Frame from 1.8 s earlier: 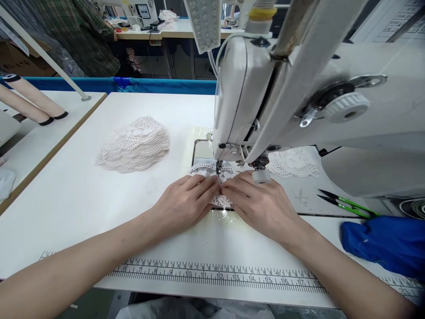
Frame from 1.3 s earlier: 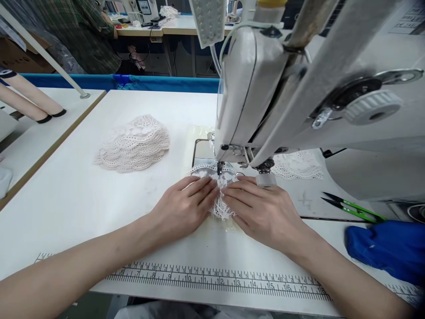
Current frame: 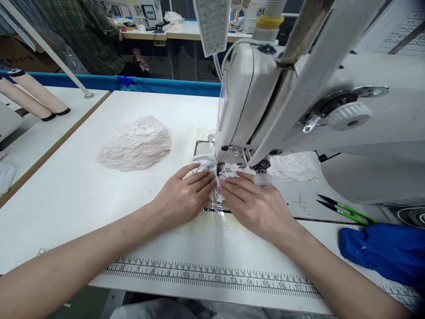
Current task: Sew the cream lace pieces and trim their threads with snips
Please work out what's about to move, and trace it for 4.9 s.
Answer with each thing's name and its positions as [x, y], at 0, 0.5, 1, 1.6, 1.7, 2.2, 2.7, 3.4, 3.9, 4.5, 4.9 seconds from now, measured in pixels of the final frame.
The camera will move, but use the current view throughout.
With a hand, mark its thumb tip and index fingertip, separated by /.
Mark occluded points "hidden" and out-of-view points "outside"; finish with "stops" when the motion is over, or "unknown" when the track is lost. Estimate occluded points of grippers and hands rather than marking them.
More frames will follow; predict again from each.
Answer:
cream lace piece: [218, 176] [216, 172] [214, 167] [208, 154] [208, 153] [200, 237] [210, 232] [213, 231] [214, 235] [220, 236] [222, 238]
left hand: [210, 191]/[220, 182] [214, 199]/[220, 187] [215, 195]/[218, 182] [216, 188]/[217, 171] [215, 188]/[216, 168] [215, 211]/[210, 208] [201, 185]/[202, 187] [204, 191]/[207, 198] [205, 194]/[208, 201] [207, 196]/[210, 200] [208, 196]/[212, 198]
right hand: [232, 191]/[221, 189] [227, 194]/[221, 190] [225, 191]/[223, 186] [225, 187]/[225, 179] [226, 187]/[226, 178] [225, 207]/[213, 217] [236, 205]/[230, 216] [226, 200]/[219, 194] [229, 205]/[216, 201] [233, 197]/[220, 195] [230, 208]/[226, 214]

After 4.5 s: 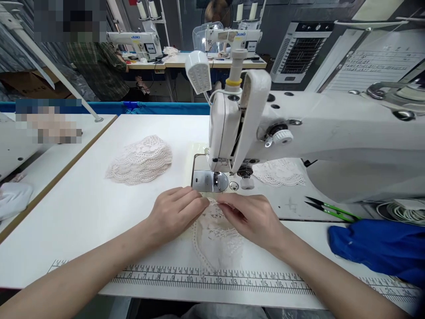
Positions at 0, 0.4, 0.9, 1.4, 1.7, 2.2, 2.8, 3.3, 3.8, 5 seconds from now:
cream lace piece: [218, 236] [219, 238] [236, 251] [237, 235] [233, 235] [229, 230] [229, 218] [229, 213] [229, 204] [224, 182]
left hand: [205, 201]/[207, 205] [206, 201]/[210, 203] [213, 212]/[214, 214] [213, 213]/[219, 203] [215, 210]/[219, 201] [214, 208]/[220, 197] [215, 207]/[219, 194] [216, 207]/[218, 193] [218, 204]/[219, 188] [213, 183]/[215, 189]
right hand: [227, 201]/[216, 200] [225, 210]/[222, 216] [224, 205]/[223, 211] [225, 191]/[221, 190] [220, 196]/[217, 182] [228, 195]/[221, 188] [226, 191]/[221, 180] [226, 191]/[221, 179] [229, 186]/[224, 175] [231, 190]/[225, 191]

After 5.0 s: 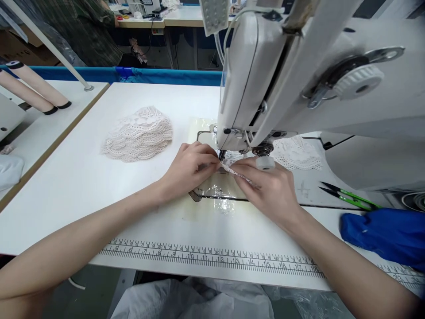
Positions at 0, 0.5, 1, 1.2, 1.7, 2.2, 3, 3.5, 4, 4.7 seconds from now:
cream lace piece: [231, 162] [232, 161] [233, 164] [233, 162] [231, 164] [231, 163] [231, 160] [231, 161] [229, 164] [219, 180]
left hand: [218, 162]/[220, 170] [221, 165]/[222, 166] [218, 163]/[222, 168] [217, 168]/[220, 171] [220, 188]/[221, 178] [222, 183]/[222, 172] [220, 178]/[221, 171] [220, 172]/[220, 165] [220, 172]/[219, 164] [207, 170]/[213, 168]
right hand: [239, 170]/[231, 172] [239, 161]/[239, 168] [240, 162]/[238, 171] [237, 171]/[230, 172] [233, 180]/[226, 180] [235, 176]/[227, 173] [237, 179]/[226, 170] [235, 176]/[226, 165] [235, 174]/[227, 163] [252, 170]/[243, 178]

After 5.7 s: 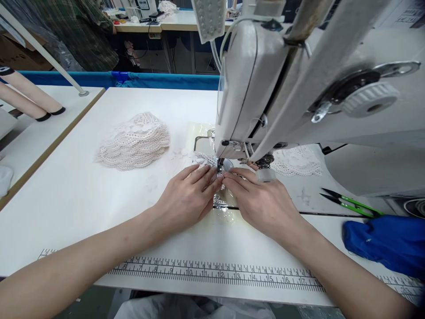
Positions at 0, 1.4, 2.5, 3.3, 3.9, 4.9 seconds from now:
cream lace piece: [205, 165] [213, 174] [207, 169] [205, 165] [205, 160] [203, 152]
left hand: [213, 192]/[221, 181] [221, 176]/[218, 174] [211, 191]/[218, 182] [210, 189]/[218, 180] [209, 185]/[219, 176] [211, 180]/[218, 170]
right hand: [247, 188]/[224, 178] [228, 170]/[226, 172] [225, 192]/[220, 189] [225, 187]/[223, 184] [227, 184]/[224, 179] [229, 181]/[226, 174]

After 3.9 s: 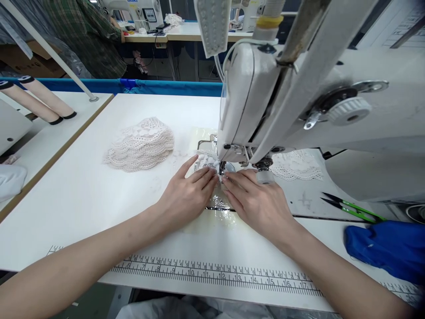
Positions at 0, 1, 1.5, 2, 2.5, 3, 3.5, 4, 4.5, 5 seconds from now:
cream lace piece: [207, 163] [205, 155] [203, 184] [134, 178] [149, 132] [149, 140] [138, 142] stops
cream lace piece: [297, 165] [297, 165] [297, 165] [297, 165] [297, 165] [297, 165] [273, 157] [270, 158] [279, 161] [242, 231]
left hand: [211, 188]/[220, 179] [212, 183]/[220, 173] [183, 184]/[187, 192] unknown
right hand: [229, 187]/[225, 182] [230, 184]/[228, 177] [207, 207]/[191, 185] [133, 166]/[142, 172] [157, 116]/[159, 121] [175, 151]/[170, 142] [286, 170]/[277, 171] [283, 163]/[277, 166] [291, 158]/[282, 160] [286, 244]/[276, 242]

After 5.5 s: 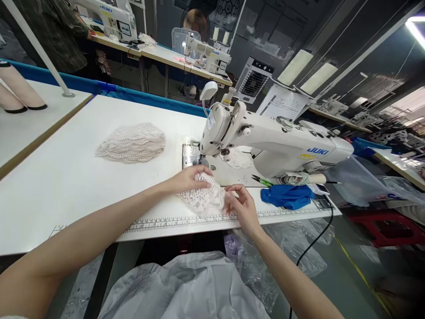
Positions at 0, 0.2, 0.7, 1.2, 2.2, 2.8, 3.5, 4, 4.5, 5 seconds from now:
cream lace piece: [205, 197] [204, 195] [202, 191] [202, 182] [202, 186] [198, 195] [206, 183] [206, 179] stops
left hand: [213, 184]/[212, 177] [212, 187]/[210, 177] [203, 180]/[197, 176] [198, 170]/[197, 173] [198, 176]/[208, 172] [196, 185]/[197, 185] [202, 180]/[204, 172] [205, 178]/[204, 169] stops
right hand: [227, 192]/[229, 192] [215, 186]/[216, 173] [207, 183]/[212, 181] [209, 173]/[207, 173] [209, 182]/[208, 184] [204, 178]/[202, 182] [210, 171]/[205, 169] [208, 172]/[206, 166] stops

